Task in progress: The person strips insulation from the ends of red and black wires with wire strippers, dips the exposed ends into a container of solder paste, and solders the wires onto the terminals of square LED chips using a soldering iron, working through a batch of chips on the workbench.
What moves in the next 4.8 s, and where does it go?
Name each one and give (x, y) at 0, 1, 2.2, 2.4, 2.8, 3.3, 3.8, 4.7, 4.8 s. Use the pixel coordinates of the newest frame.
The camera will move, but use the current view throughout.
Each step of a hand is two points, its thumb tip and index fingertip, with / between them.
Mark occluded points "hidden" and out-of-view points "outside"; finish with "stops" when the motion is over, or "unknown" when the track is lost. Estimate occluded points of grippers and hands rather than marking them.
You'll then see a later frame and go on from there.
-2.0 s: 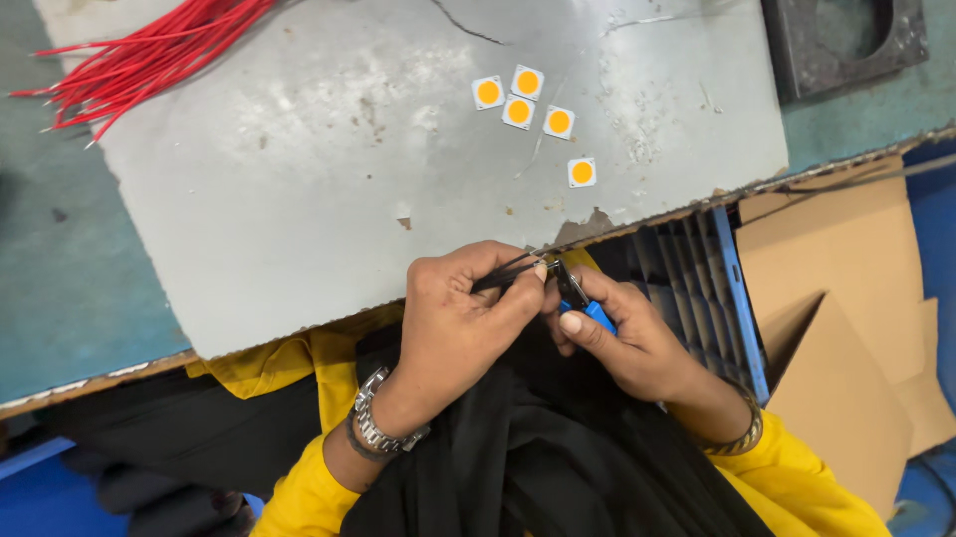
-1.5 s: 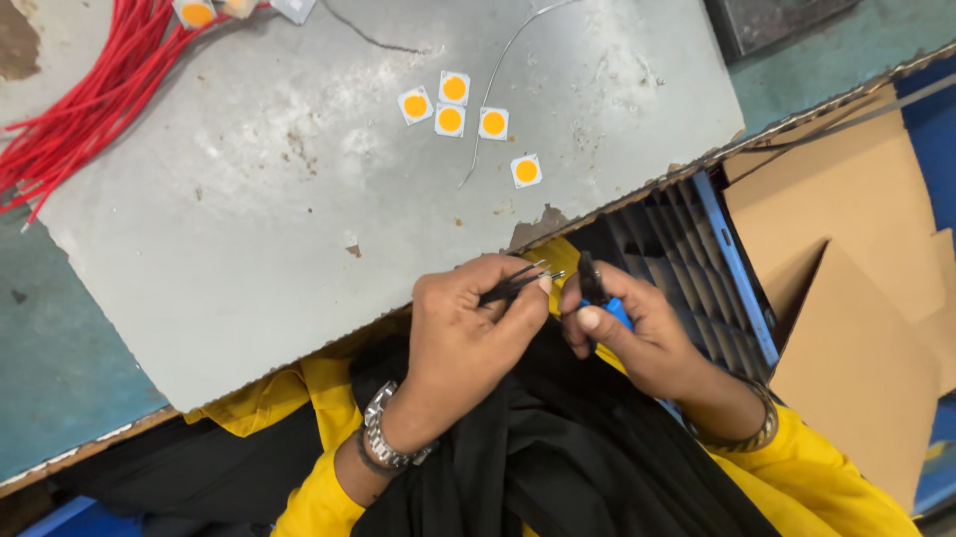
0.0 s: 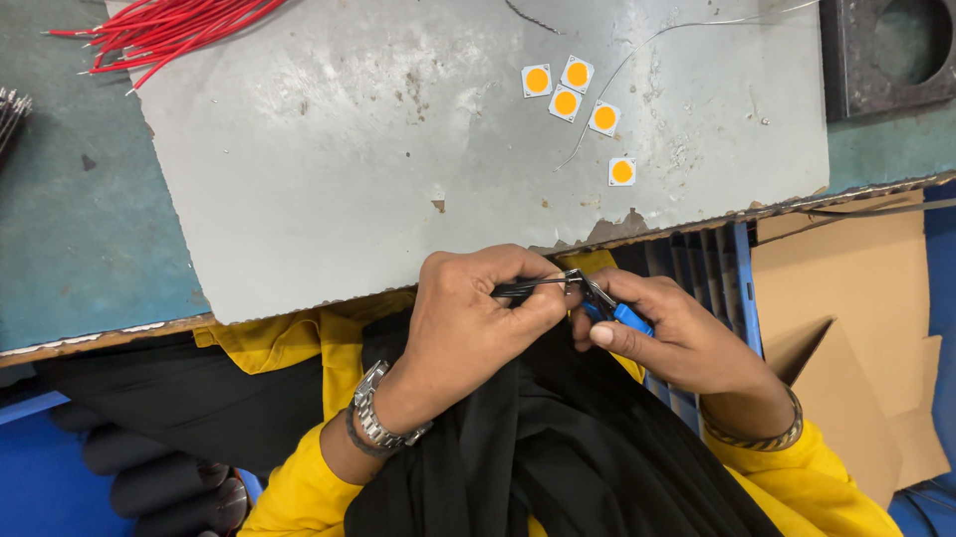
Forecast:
left hand: (556, 287)/(556, 275) (548, 291)/(548, 279) (542, 276)/(546, 260) (545, 275)/(548, 258) (543, 275)/(550, 258) (550, 280)/(555, 258) stops
right hand: (594, 332)/(573, 312) (591, 332)/(575, 320) (583, 323)/(555, 299) (582, 320)/(556, 300) (579, 319)/(556, 299) (577, 322)/(557, 296) stops

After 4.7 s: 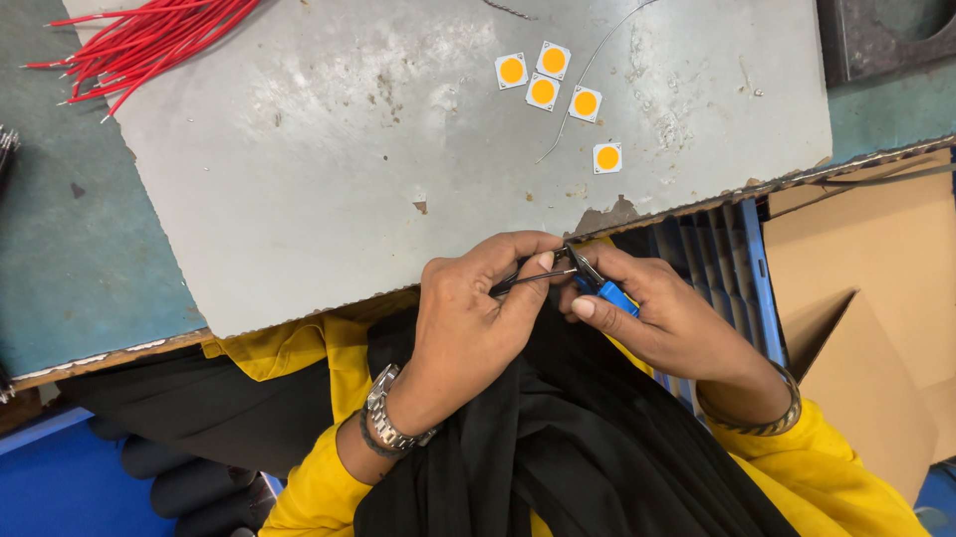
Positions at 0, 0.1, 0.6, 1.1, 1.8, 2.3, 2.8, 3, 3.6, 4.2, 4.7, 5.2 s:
small bunch of black wires: (503, 283) (504, 284) (512, 280) (515, 302) (512, 298) (511, 296) (412, 268) (366, 272) (298, 193) (283, 185) (289, 182) (393, 267)
blue-handled wire cutters: (602, 286) (602, 287) (614, 291) (610, 305) (609, 301) (609, 299) (780, 311) (759, 90) (752, 68) stops
left hand: (545, 262)/(554, 241) (545, 263)/(553, 242) (548, 269)/(554, 234) (558, 275)/(563, 257) (556, 275)/(557, 251) (553, 272)/(555, 249) (431, 249)/(442, 217) (388, 249)/(413, 246) (337, 166)/(329, 153) (311, 139)/(304, 149) (316, 135)/(313, 142) (434, 237)/(430, 216)
right hand: (575, 308)/(555, 275) (575, 309)/(555, 276) (588, 304)/(571, 291) (589, 325)/(567, 301) (589, 317)/(580, 310) (589, 318)/(579, 307) (741, 350)/(677, 277) (694, 112)/(734, 31) (579, 310)/(563, 313) outside outside (487, 217)/(462, 157)

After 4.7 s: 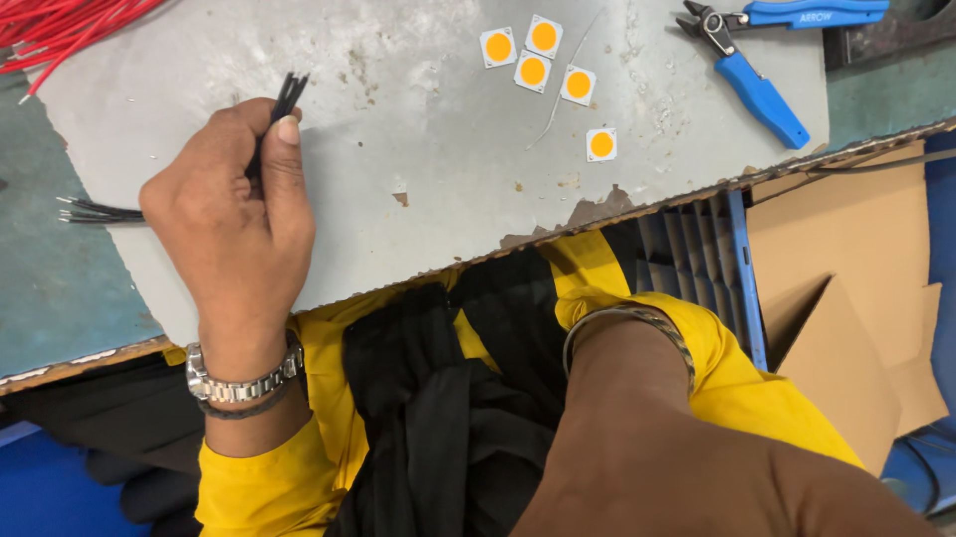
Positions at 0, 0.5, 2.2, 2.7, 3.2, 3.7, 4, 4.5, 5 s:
small bunch of black wires: (254, 167) (374, 259) (342, 95) (400, 235) (415, 244) stops
small blue cup of solder paste: outside outside outside (534, 183) (537, 202) (547, 192) (550, 192) (548, 193) (529, 207)
left hand: (283, 114)/(280, 122) (418, 226)/(413, 203) (385, 58)/(380, 77) (444, 225)/(423, 240) (469, 229)/(437, 248) (459, 231)/(436, 248) (457, 233)/(444, 235) (458, 239)/(448, 237) (466, 235)/(436, 242)
right hand: outside (475, 205)/(447, 138) outside (536, 234)/(643, 44) (548, 246)/(651, 42) (554, 239)/(667, 31) (556, 238)/(672, 38) (556, 238)/(668, 38) (540, 252)/(634, 54)

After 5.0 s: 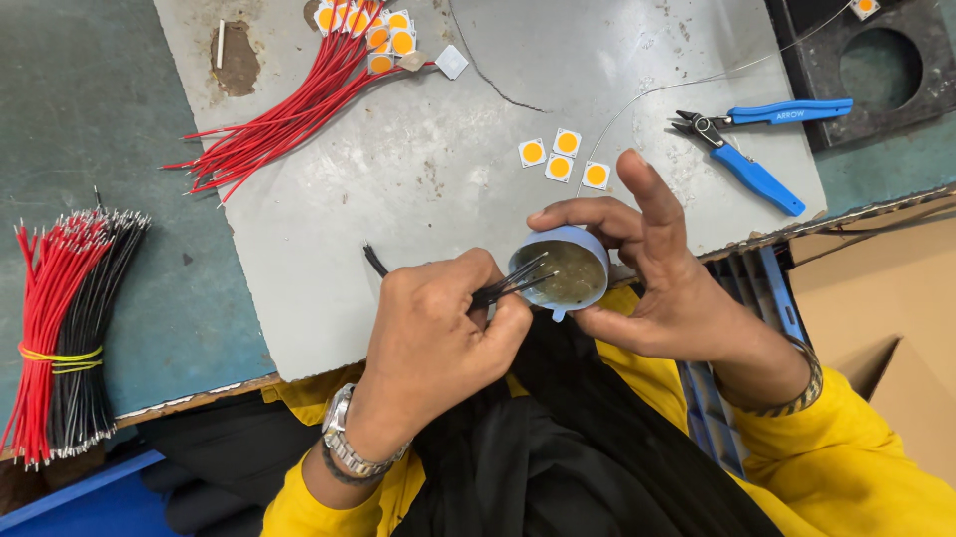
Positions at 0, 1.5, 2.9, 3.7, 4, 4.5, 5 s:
small bunch of black wires: (471, 298) (470, 295) (466, 300) (471, 294) (463, 299) (394, 208) (428, 209)
small blue cup of solder paste: (560, 270) (564, 274) (575, 262) (559, 276) (568, 265) (659, 35) (657, 31)
left hand: (508, 294)/(484, 300) (514, 289)/(481, 302) (506, 294)/(484, 302) (512, 288)/(488, 298) (503, 294)/(481, 303) (451, 193)/(428, 189) (485, 205)/(487, 185)
right hand: (574, 309)/(629, 157) (574, 310)/(628, 166) (584, 301)/(650, 150) (573, 314)/(622, 169) (579, 303)/(641, 156) (651, 85)/outside (550, 173)/(544, 85)

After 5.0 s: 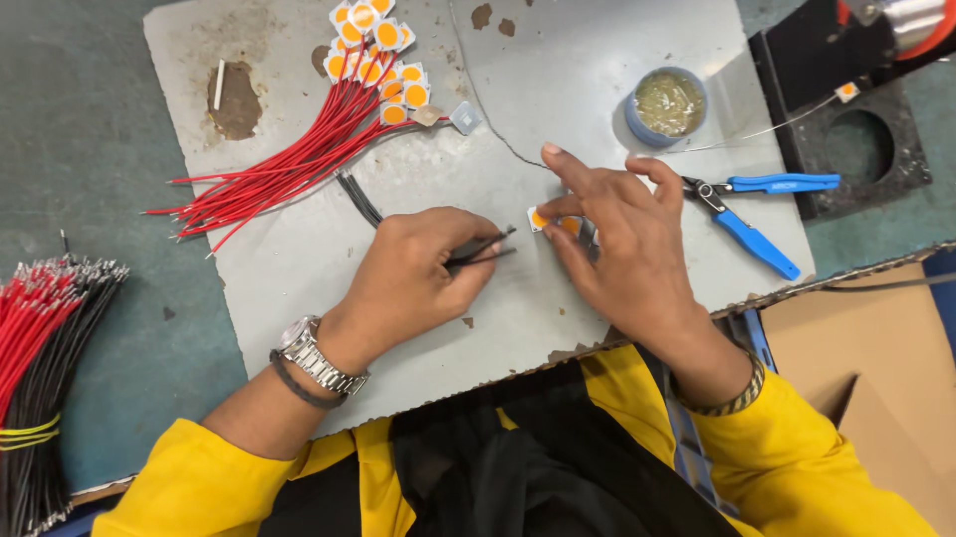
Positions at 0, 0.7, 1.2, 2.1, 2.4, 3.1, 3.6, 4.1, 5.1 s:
small bunch of black wires: (426, 257) (420, 248) (415, 249) (357, 217) (357, 214) (342, 245) stops
square LED chip with yellow center: (539, 218) (526, 232) (528, 235) (528, 236) (529, 231) (520, 241) stops
banded bundle of red and black wires: (27, 400) (27, 400) (27, 400) (27, 400) (27, 400) (33, 356) (219, 409) (320, 468) (307, 481)
left hand: (487, 257)/(490, 237) (487, 257)/(483, 239) (486, 248)/(473, 230) (432, 199)/(417, 195) (441, 199)/(426, 188) (130, 323)/(4, 304) (272, 392)/(139, 355) (350, 464)/(225, 435) (322, 467)/(196, 462)
right hand: (552, 226)/(554, 147) (538, 239)/(558, 152) (537, 237)/(556, 147) (533, 232)/(559, 155) (536, 233)/(551, 149) (600, 223)/(611, 201) (318, 401)/(297, 380) (356, 445)/(363, 404) (338, 433)/(343, 437)

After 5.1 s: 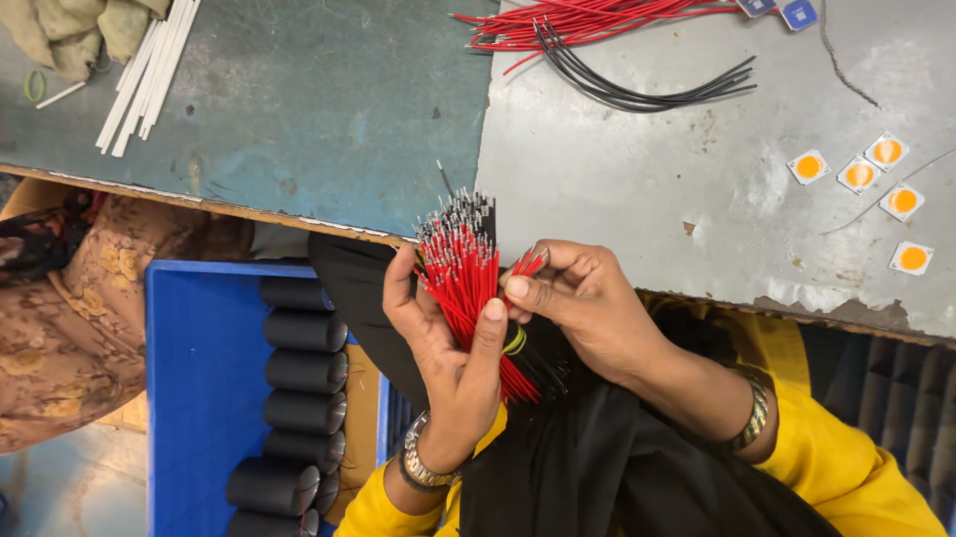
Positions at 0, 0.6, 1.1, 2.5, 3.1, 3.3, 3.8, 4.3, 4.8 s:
blue-handled wire cutters: outside outside outside outside outside outside (855, 401) (748, 381) (755, 385)
banded bundle of red and black wires: (481, 306) (454, 307) (405, 274) (331, 120) stops
small bunch of red wires: (514, 286) (496, 293) (680, 225) (670, 249) (624, 280) (634, 283) (676, 316) (686, 332) (687, 331)
left hand: (493, 303)/(409, 249) (472, 303)/(375, 257) (441, 278)/(351, 271) (663, 268)/(676, 250) (636, 280)/(643, 270) (642, 285)/(643, 278) (692, 316)/(692, 312) (692, 334)/(690, 328) (692, 333)/(690, 328)
right hand: (516, 283)/(515, 290) (496, 286)/(494, 295) (748, 193)/(734, 197) (671, 251)/(685, 198) outside outside (902, 435)/(864, 365) (756, 404)/(705, 359) (765, 424)/(710, 361)

